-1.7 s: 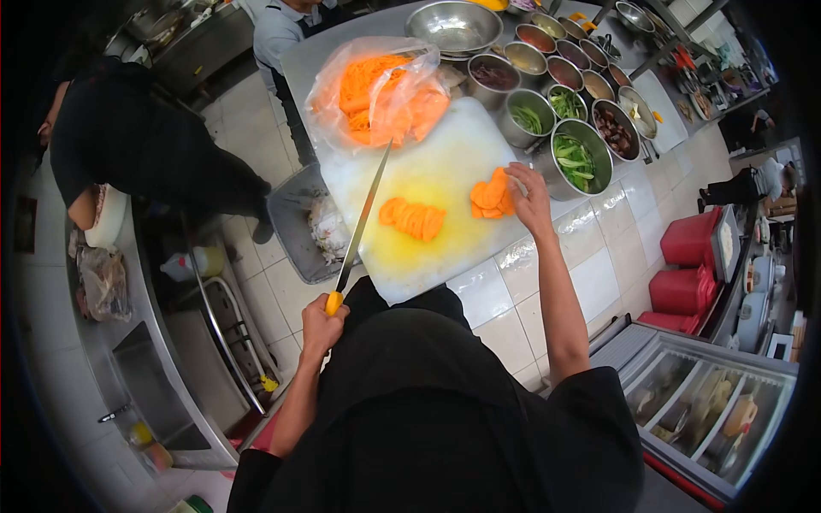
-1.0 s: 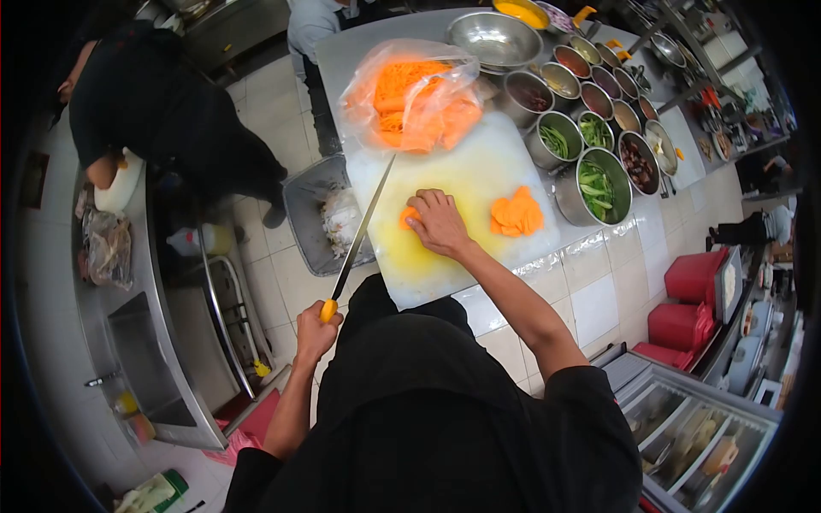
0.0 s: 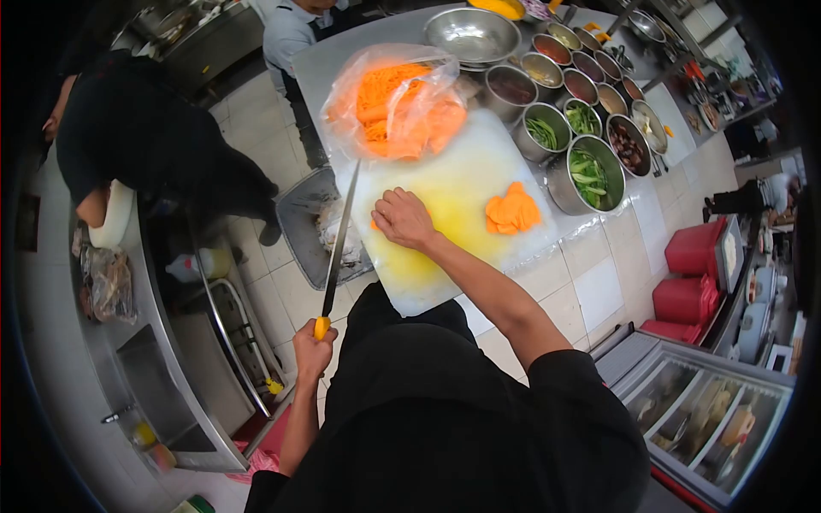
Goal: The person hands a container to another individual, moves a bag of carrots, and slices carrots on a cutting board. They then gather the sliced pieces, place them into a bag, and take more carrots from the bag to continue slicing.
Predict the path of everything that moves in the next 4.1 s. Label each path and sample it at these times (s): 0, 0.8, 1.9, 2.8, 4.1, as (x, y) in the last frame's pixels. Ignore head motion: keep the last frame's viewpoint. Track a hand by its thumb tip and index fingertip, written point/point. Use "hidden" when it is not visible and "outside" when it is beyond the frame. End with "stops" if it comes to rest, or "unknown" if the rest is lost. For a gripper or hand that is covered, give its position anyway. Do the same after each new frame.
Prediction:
long knife with yellow handle: (337, 250) (343, 250) (353, 249) (362, 245) (367, 246)
left hand: (331, 327)/(327, 326) (332, 328)/(327, 327) (346, 327)/(341, 327) (351, 324)/(344, 327) (353, 323)/(345, 326)
right hand: (375, 213)/(382, 208) (511, 201)/(511, 187) (426, 223)/(424, 210) (484, 210)/(480, 200) (508, 205)/(514, 197)

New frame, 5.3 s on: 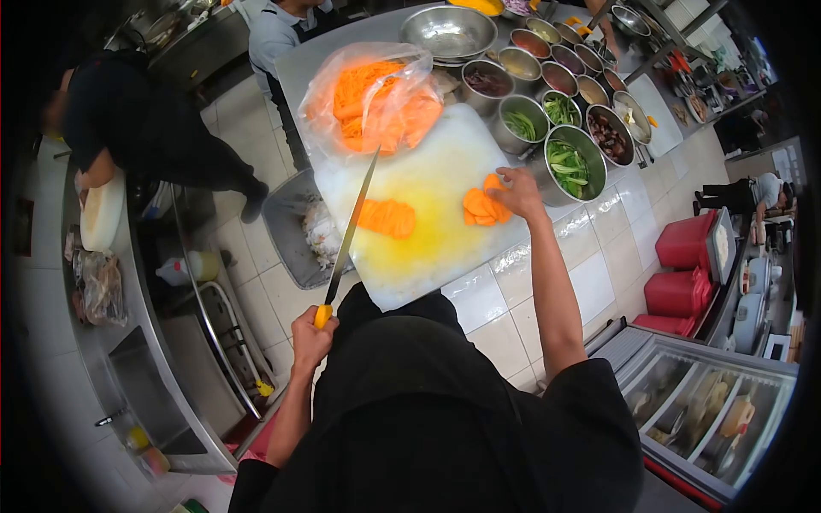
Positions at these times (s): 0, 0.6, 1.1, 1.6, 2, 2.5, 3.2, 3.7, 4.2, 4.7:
right hand: (494, 185)/(501, 170) (485, 185)/(494, 161) (422, 220)/(422, 198) (424, 219)/(429, 197) (483, 201)/(474, 182) (480, 206)/(477, 185) (479, 206)/(478, 187) (474, 206)/(477, 191) (421, 231)/(414, 216) (445, 218)/(444, 199)

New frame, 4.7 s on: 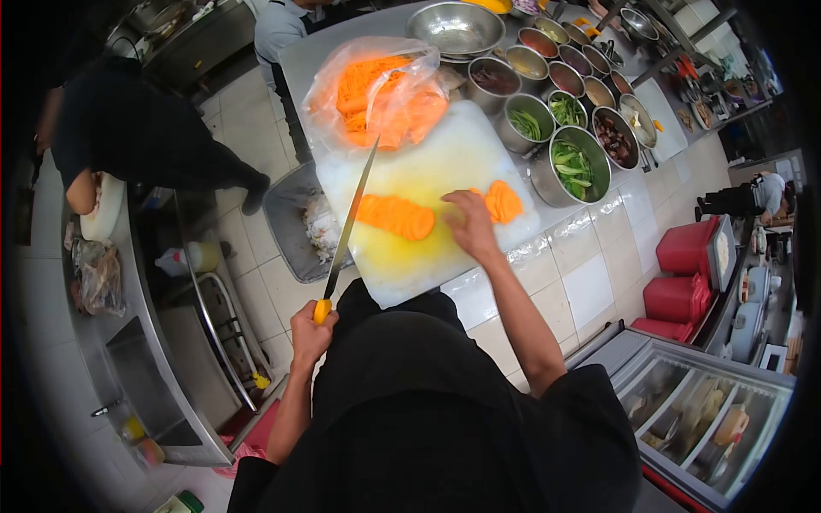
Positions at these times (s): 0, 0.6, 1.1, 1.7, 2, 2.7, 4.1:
loose pile of carrot slices: (500, 203) (490, 204) (476, 209) (498, 200) (480, 204) (482, 199) (494, 199)
right hand: (447, 215)/(447, 196) (507, 204)/(507, 183) (475, 216)/(481, 200) (459, 211)/(463, 195) (476, 205)/(480, 184) (483, 185)/(489, 182) (454, 228)/(454, 227)

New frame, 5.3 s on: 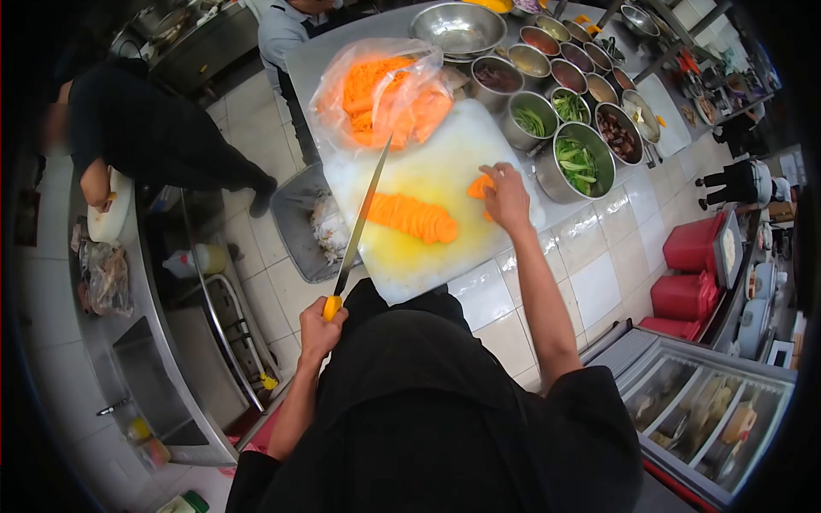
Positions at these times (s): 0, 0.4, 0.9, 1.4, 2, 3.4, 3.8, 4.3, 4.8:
loose pile of carrot slices: (486, 192) (486, 198) (508, 199) (500, 200) (507, 198) (507, 198) (501, 199) (499, 201) hidden
right hand: (486, 189)/(485, 171) (489, 189)/(485, 177) (459, 224)/(455, 212) (504, 204)/(509, 193) (460, 229)/(472, 222) (468, 223)/(471, 211) (501, 197)/(508, 179) (502, 194)/(509, 181) (473, 224)/(479, 211)

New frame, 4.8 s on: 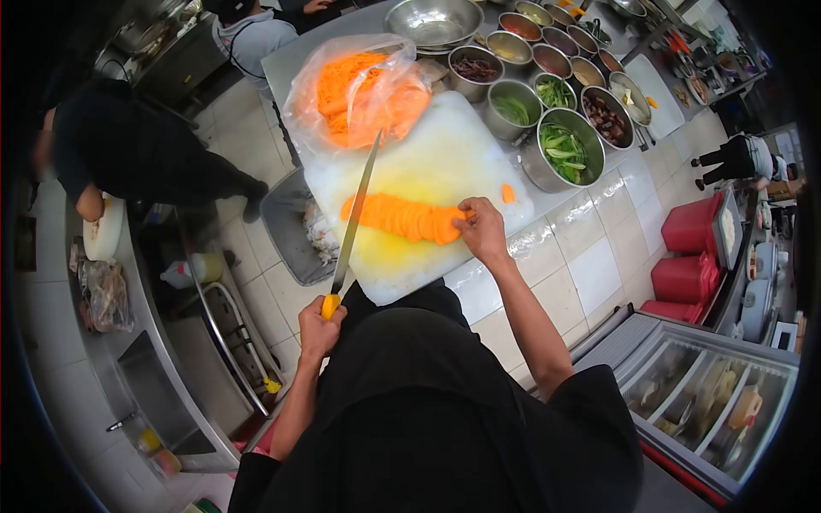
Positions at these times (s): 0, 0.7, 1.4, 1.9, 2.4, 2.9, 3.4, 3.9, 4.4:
right hand: (458, 219)/(464, 206) (470, 215)/(474, 207) (462, 211)/(460, 203) (463, 233)/(463, 215) (458, 225)/(462, 213) (477, 208)/(482, 196) (487, 192)/(489, 186) (466, 226)/(467, 229) (506, 192)/(514, 185)

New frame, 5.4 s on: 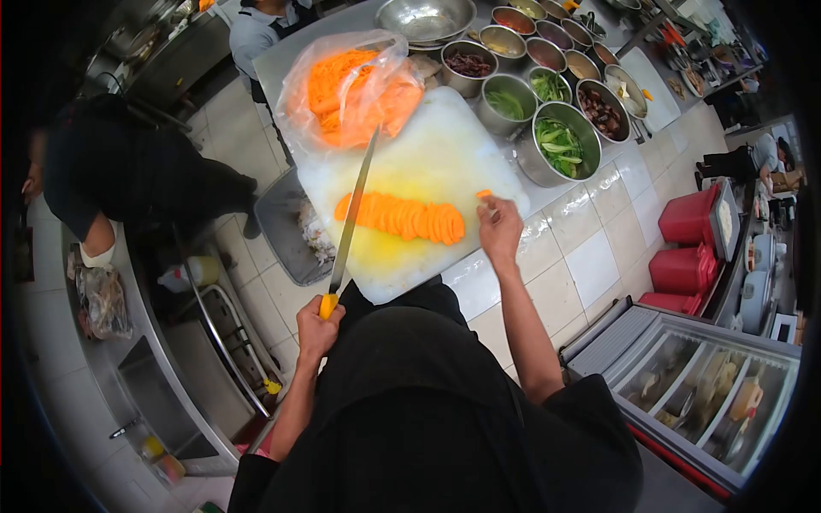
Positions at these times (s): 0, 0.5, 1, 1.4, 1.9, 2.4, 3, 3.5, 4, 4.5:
long knife with yellow handle: (351, 222) (311, 223) (270, 234) (281, 233) (295, 237) (310, 232) (349, 228) (359, 233) (361, 233) (351, 222)
row of overlapping carrot slices: (400, 218) (400, 218) (395, 216) (399, 215) (408, 218) (418, 218) (417, 218) (407, 221) stops
left hand: (341, 302)/(333, 306) (318, 308)/(315, 311) (293, 317)/(291, 318) (299, 315)/(297, 316) (314, 320)/(312, 321) (325, 317)/(324, 320) (335, 310)/(327, 313) (332, 302)/(324, 302) (335, 303)/(326, 302) (329, 302)/(320, 303)
right hand: (476, 210)/(482, 199) (431, 203)/(435, 194) (310, 226)/(304, 211) (348, 233)/(338, 206) (365, 242)/(356, 211) (385, 244)/(373, 210) (418, 238)/(422, 188) (404, 238)/(413, 194) (399, 237)/(414, 195) (380, 167)/(386, 136)

